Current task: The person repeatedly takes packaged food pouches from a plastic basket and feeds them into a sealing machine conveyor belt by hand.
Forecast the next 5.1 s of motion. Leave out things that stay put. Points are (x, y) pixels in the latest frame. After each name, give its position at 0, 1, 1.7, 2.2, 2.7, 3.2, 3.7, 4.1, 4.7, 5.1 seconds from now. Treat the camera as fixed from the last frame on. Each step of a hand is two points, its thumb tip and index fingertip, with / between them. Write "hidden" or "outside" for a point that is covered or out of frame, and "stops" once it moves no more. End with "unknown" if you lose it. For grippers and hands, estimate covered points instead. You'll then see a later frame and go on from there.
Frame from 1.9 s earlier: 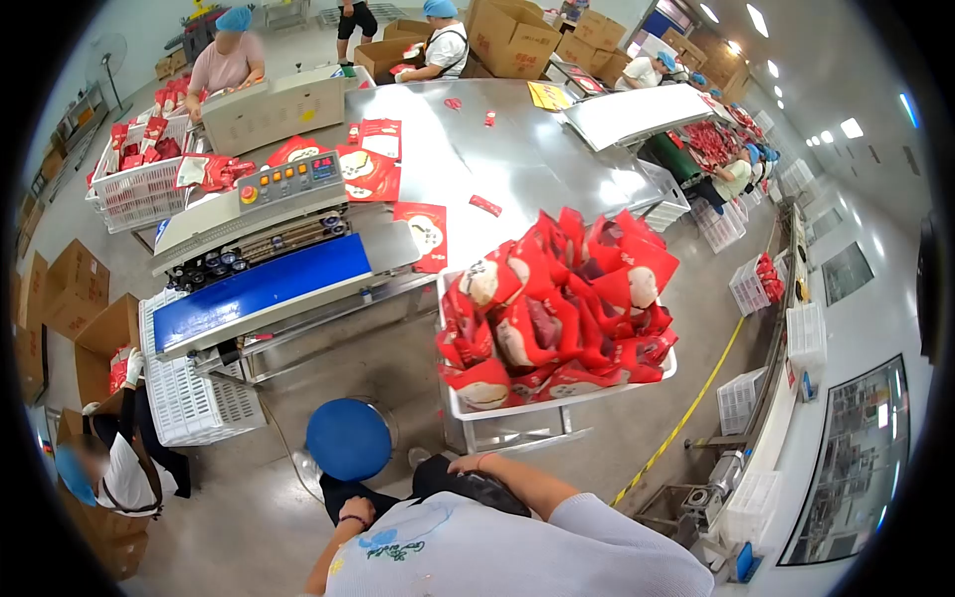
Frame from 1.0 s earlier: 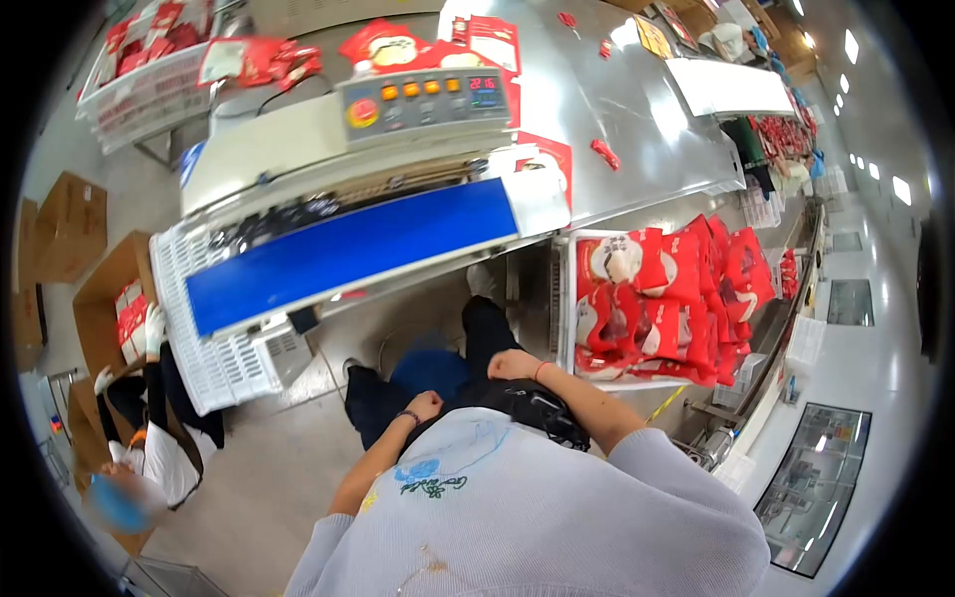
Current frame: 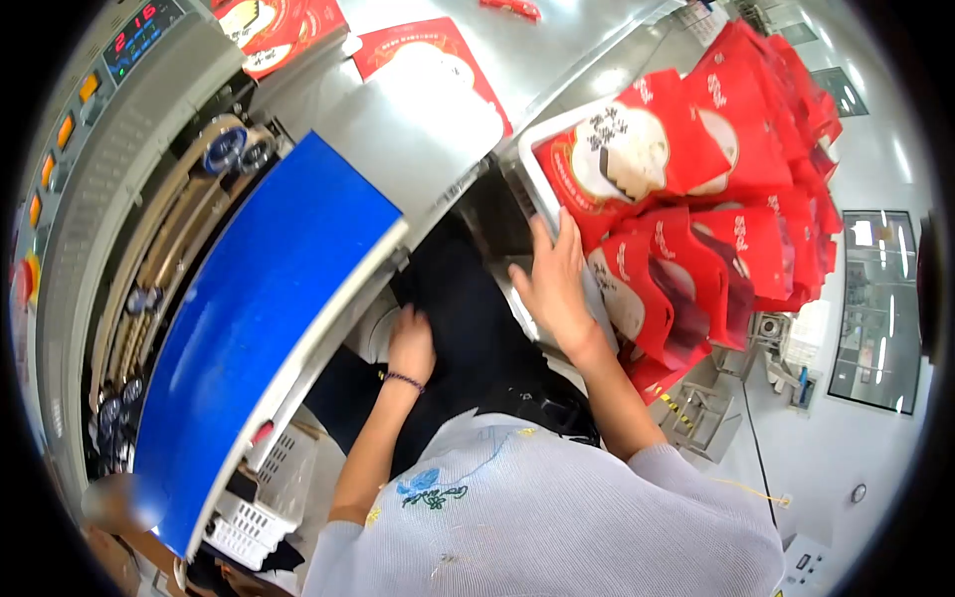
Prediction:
white plastic basket of pouches: (664, 231) (665, 218) (674, 192) (676, 206) (669, 171) (698, 218) (682, 186) stops
red snack pouch: hidden hidden hidden hidden hidden hidden hidden (829, 214) (401, 210) (395, 156)
left hand: (421, 332)/(419, 312) (576, 270)/(574, 247) (542, 202)/(546, 196) (530, 219)/(528, 211) (529, 225)/(528, 205) (557, 254)/(568, 241) outside (592, 535)/(494, 487) (267, 217)/(279, 223) (252, 141)/(264, 150)
right hand: (527, 261)/(548, 212) (739, 274)/(743, 268) (746, 234)/(750, 224) (738, 267)/(751, 252) (727, 274)/(747, 256) (747, 291)/(780, 262) (777, 260)/(787, 248) (904, 339)/(920, 301) (441, 104)/(437, 106) (418, 42)/(434, 33)

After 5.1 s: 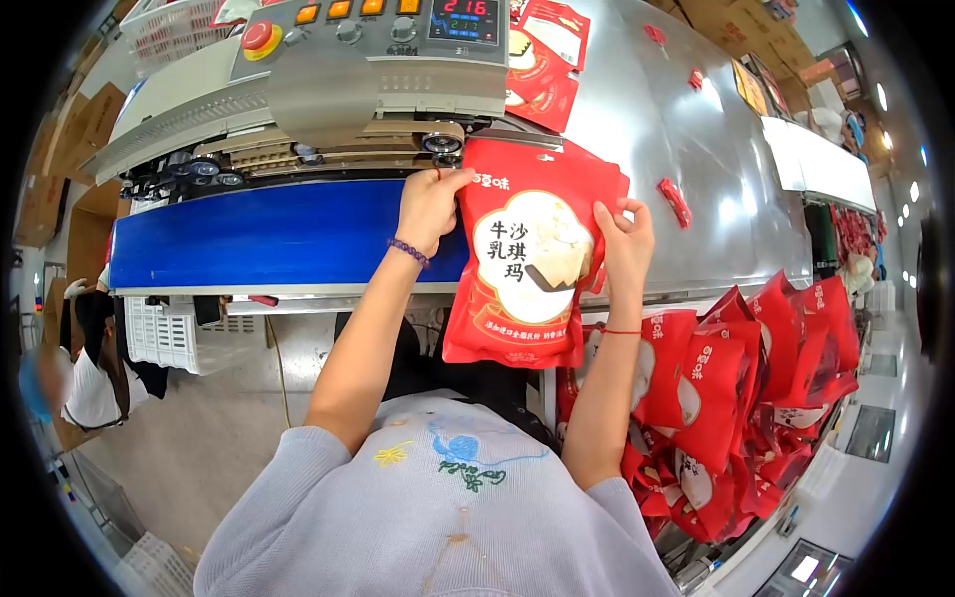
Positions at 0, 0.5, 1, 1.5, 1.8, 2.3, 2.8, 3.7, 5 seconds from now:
red snack pouch: (530, 254) (428, 217) (321, 224) (321, 224) (321, 224) (321, 224) (321, 224) hidden hidden
red snack pouch: hidden hidden (589, 352) (626, 237) (653, 234) stops
red snack pouch: hidden hidden hidden hidden hidden hidden hidden (805, 300) (685, 248)
left hand: (469, 164)/(469, 176) (332, 168)/(332, 164) (578, 340)/(594, 308) (588, 175)/(584, 175) (614, 166)/(608, 174) (600, 163)/(597, 169) (642, 233)/(645, 227) (707, 282)/(711, 282) (640, 187)/(636, 194)
right hand: (600, 201)/(614, 202) (655, 265)/(690, 250) (683, 368)/(704, 350) (670, 213)/(658, 207) (693, 205)/(685, 206) (675, 185)/(670, 184) (752, 255)/(752, 236) (832, 305)/(839, 314) (696, 210)/(696, 214)

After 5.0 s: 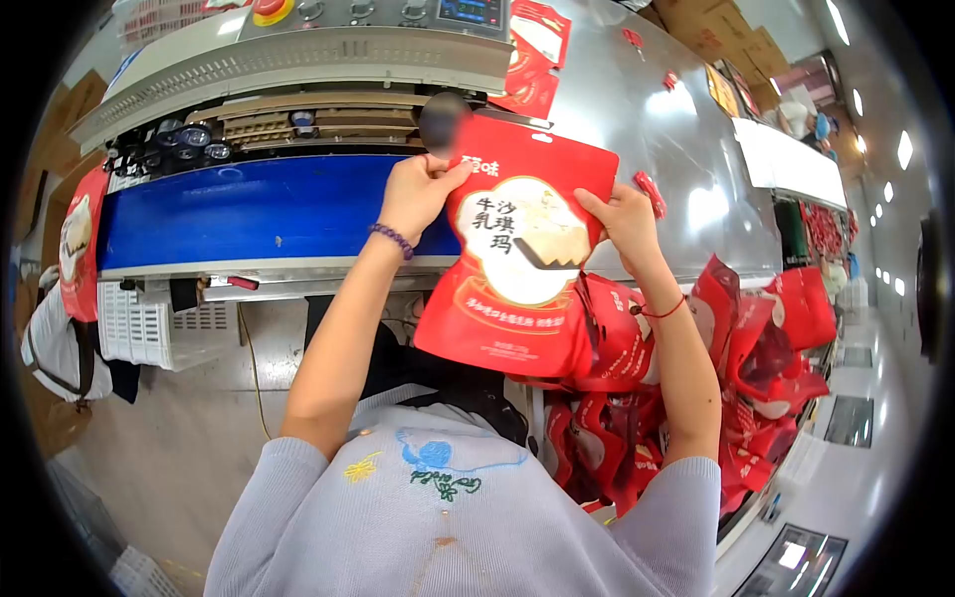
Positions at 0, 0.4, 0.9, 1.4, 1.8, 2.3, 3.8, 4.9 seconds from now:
red snack pouch: (522, 246) (503, 225) (436, 224) (381, 260) (381, 260) (381, 260) hidden hidden
red snack pouch: hidden hidden hidden (706, 333) (548, 227) (527, 234) (275, 268) (275, 268)
red snack pouch: hidden hidden hidden hidden hidden hidden (579, 305) (490, 238)
left hand: (467, 155)/(470, 167) (433, 139)/(436, 149) (375, 165)/(377, 156) (648, 298)/(668, 200) (478, 144)/(497, 149) (467, 149)/(463, 162) (588, 227)/(577, 188) (423, 167)/(405, 176)
right hand: (579, 188)/(585, 195) (556, 157)/(559, 160) (697, 306)/(755, 260) (796, 363)/(801, 350) (627, 202)/(609, 197) (587, 194)/(576, 201) (685, 233)/(697, 172) (599, 228)/(606, 208)

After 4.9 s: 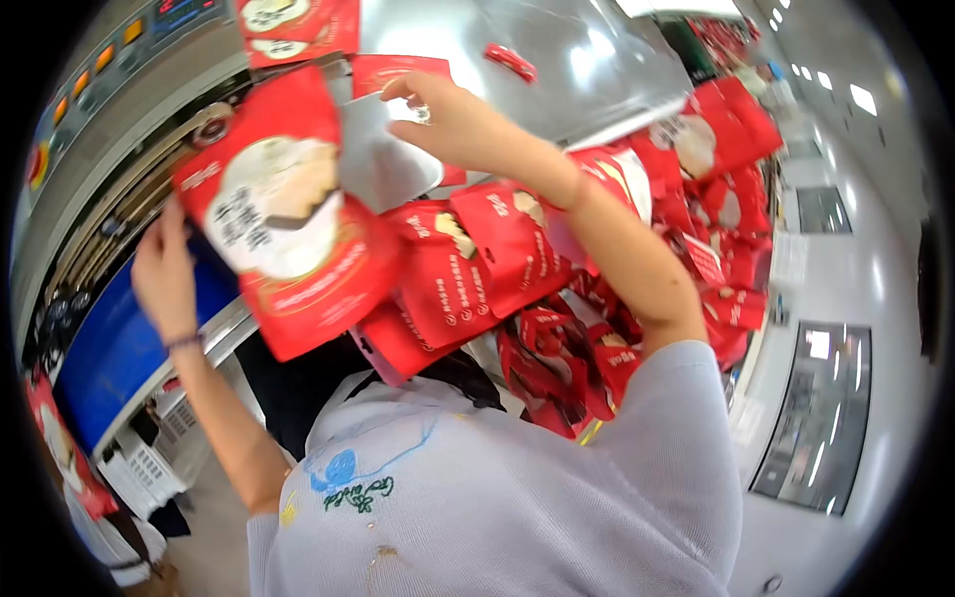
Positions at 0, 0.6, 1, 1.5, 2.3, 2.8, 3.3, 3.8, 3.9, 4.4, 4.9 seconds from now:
red snack pouch: (286, 216) (107, 403) (107, 403) (107, 403) (107, 403) hidden hidden hidden hidden hidden hidden
red snack pouch: hidden (605, 334) (282, 293) (305, 223) (122, 396) (122, 396) (122, 396) (122, 396) (122, 396) (122, 396) hidden
red snack pouch: hidden hidden hidden hidden (688, 152) (644, 211) (367, 289) (345, 200) (330, 200) (153, 416) (153, 416)
left hand: (177, 201)/(179, 216) (484, 295)/(513, 133) (252, 162)/(272, 140) (281, 141)/(280, 151) (166, 288)/(180, 281) (346, 279)/(334, 241) (347, 213)/(342, 198) (298, 156)/(306, 165) (279, 163)/(286, 173) (161, 287)/(169, 284) (248, 258)/(262, 255)
right hand: (395, 124)/(397, 95) (695, 254)/(685, 235) (485, 110)/(448, 101) (415, 104)/(433, 94) (725, 147)/(731, 153) (694, 187)/(691, 171) (479, 122)/(482, 114) (409, 101)/(420, 96) (387, 102)/(398, 97) (585, 35)/(587, 21) (728, 140)/(730, 135)

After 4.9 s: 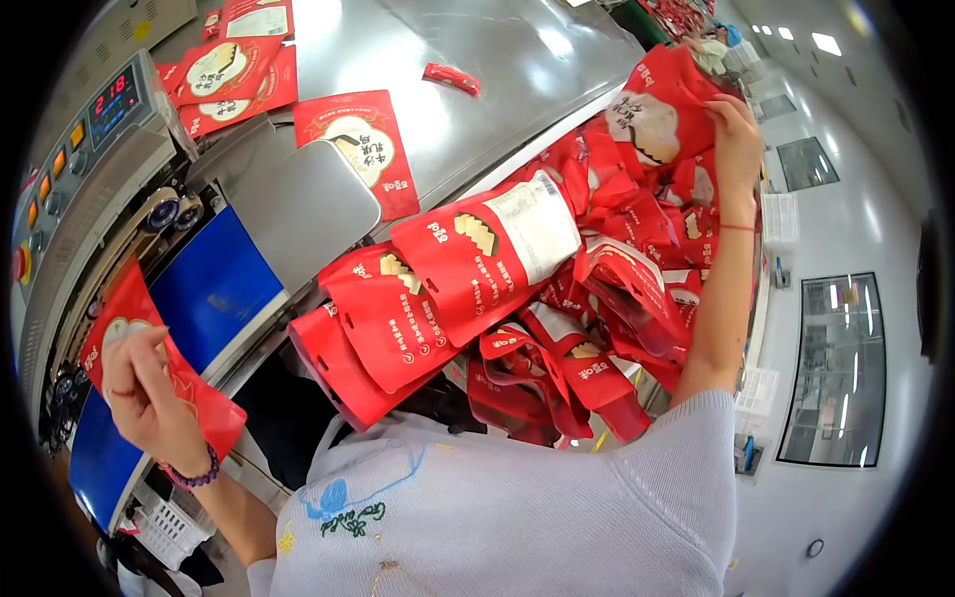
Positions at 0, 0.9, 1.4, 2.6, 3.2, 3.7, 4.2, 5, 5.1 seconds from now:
red snack pouch: (664, 112) (263, 256) (282, 272) (145, 438) (145, 438) (145, 438) hidden hidden hidden
red snack pouch: hidden hidden hidden (317, 337) (352, 233) (155, 411) stops
red snack pouch: (489, 254) (489, 254) (489, 254) (489, 254) (489, 254) (489, 254) (460, 248) (345, 247) (342, 246)
left hand: (139, 335)/(156, 329) (212, 226)/(224, 225) (210, 227)/(214, 232) (346, 254)/(335, 217) (273, 191)/(279, 207) (219, 316)/(224, 317) (446, 291)/(410, 248) (265, 196)/(271, 202) (259, 196)/(262, 200)
right hand: (711, 106)/(712, 100) (337, 154)/(336, 164) (328, 171)/(331, 167) (495, 184)/(475, 173) (377, 154)/(377, 157) (414, 199)/(413, 195) (466, 169)/(469, 160) (370, 147)/(368, 155) (362, 144)/(361, 152)

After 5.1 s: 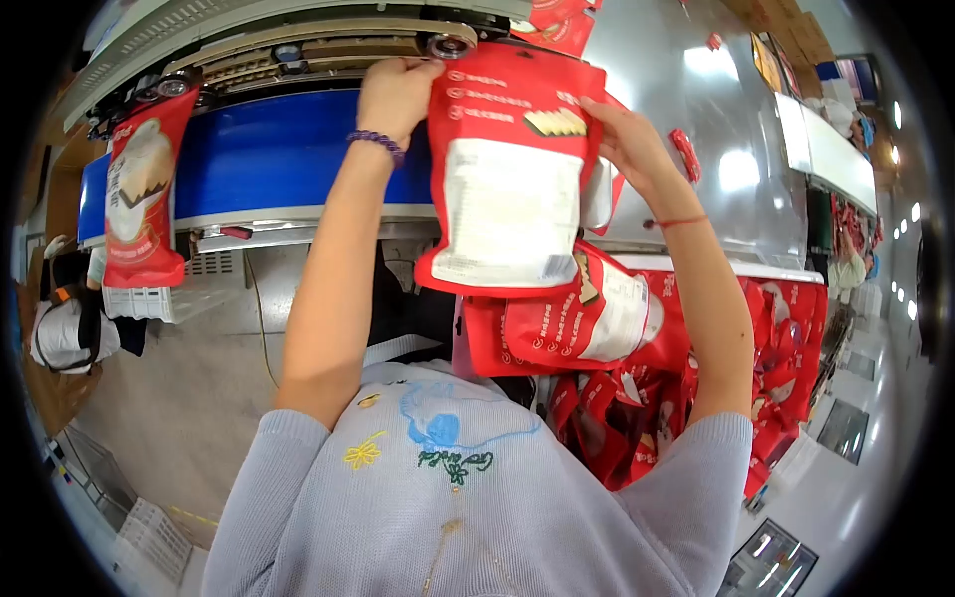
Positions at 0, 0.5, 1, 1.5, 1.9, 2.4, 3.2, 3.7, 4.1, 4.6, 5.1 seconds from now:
red snack pouch: (512, 172) (128, 194) (128, 194) (128, 194) (128, 194) (128, 194) hidden hidden hidden hidden hidden
red snack pouch: (579, 316) (567, 311) (582, 320) (614, 213) (528, 153) (72, 189) (72, 189) (72, 189) (72, 189) (72, 189) hidden
red snack pouch: (485, 343) (485, 343) (485, 343) (485, 343) (485, 343) (485, 343) (535, 372) (529, 165) (531, 185) (463, 176) (520, 168)
left hand: (440, 56)/(439, 64) (341, 214)/(344, 257) (469, 369)/(471, 321) (550, 157)/(538, 169) (466, 60)/(460, 69) (311, 246)/(311, 272) (528, 373)/(580, 232) (493, 116)/(470, 93) (463, 75)/(467, 95) (388, 52)/(393, 65) (456, 57)/(458, 76)
right hand: (585, 95)/(576, 103) (560, 254)/(586, 258) (596, 278)/(596, 236) (653, 139)/(641, 146) (607, 107)/(594, 121) (567, 175)/(567, 183) (548, 329)/(532, 324) (622, 128)/(600, 113) (604, 136)/(621, 132) (553, 100)/(582, 104) (611, 118)/(637, 131)

